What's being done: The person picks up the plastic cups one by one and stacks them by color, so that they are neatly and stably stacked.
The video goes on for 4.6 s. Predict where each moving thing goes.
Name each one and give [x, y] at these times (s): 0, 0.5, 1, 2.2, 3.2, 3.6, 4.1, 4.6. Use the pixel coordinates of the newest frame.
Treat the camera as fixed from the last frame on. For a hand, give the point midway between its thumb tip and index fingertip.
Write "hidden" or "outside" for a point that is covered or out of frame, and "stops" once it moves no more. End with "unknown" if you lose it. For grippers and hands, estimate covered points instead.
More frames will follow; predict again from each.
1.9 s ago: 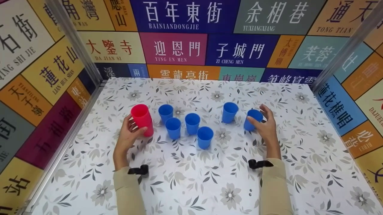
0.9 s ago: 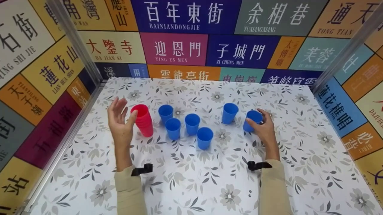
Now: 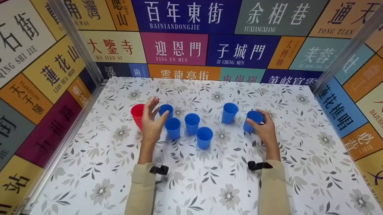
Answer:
blue plastic cup: [166, 112] [166, 112] [165, 111] [166, 111] [169, 107] [172, 103] [184, 98] [203, 95]
left hand: [165, 101] [170, 103] [170, 101] [172, 105] [174, 100] [179, 96] [191, 90] [211, 87]

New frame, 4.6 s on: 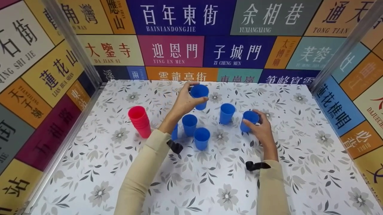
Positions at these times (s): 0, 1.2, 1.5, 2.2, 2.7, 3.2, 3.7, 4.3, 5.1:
blue plastic cup: [200, 96] [239, 99] [247, 101] [256, 109] [251, 116] stops
left hand: [207, 88] [246, 91] [255, 94] [263, 102] [260, 104] [252, 104] [244, 111] [226, 111] [186, 112]

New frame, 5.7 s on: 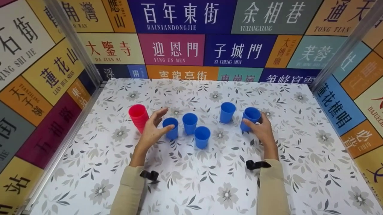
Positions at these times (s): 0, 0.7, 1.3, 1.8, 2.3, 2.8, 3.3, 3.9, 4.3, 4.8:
blue plastic cup: [171, 128] [171, 127] [171, 127] [170, 125] [173, 114] [179, 104] [189, 99] [210, 101] [225, 101] [237, 102]
left hand: [174, 114] [177, 119] [177, 121] [176, 118] [178, 107] [185, 97] [196, 92] [218, 94] [232, 94] [245, 95]

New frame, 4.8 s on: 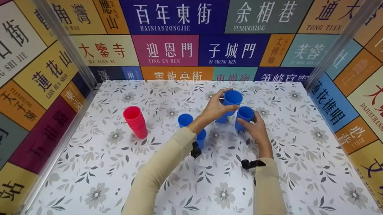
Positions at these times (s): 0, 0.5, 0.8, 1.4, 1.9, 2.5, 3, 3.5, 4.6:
blue plastic cup: [232, 102] [245, 101] [248, 100] [250, 103] [246, 111] stops
left hand: [239, 94] [252, 94] [255, 93] [258, 96] [250, 94] [234, 92] [222, 98] [202, 100] [189, 116]

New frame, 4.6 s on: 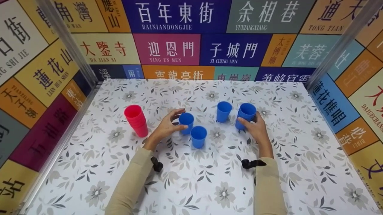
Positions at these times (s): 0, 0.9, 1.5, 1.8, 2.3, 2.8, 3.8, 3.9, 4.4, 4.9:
blue plastic cup: [186, 123] [187, 122] [189, 118] [190, 113] [196, 106] [209, 96] [232, 90] [235, 91] [246, 94] [251, 98]
left hand: [190, 115] [191, 116] [193, 111] [195, 107] [201, 99] [213, 88] [237, 83] [240, 83] [251, 86] [256, 91]

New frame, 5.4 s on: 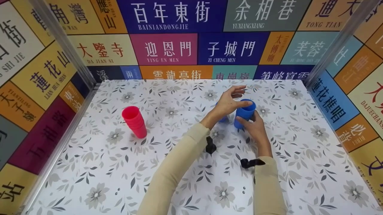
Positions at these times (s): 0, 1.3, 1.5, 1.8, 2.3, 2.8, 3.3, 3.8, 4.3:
blue plastic cup: [196, 137] [196, 137] [196, 137] [196, 137] [196, 137] [196, 137] [197, 136] [199, 135] [209, 126]
left hand: [252, 92] [223, 101] [217, 103] [211, 110] [205, 122] [204, 127] [204, 130] [207, 129] [217, 120]

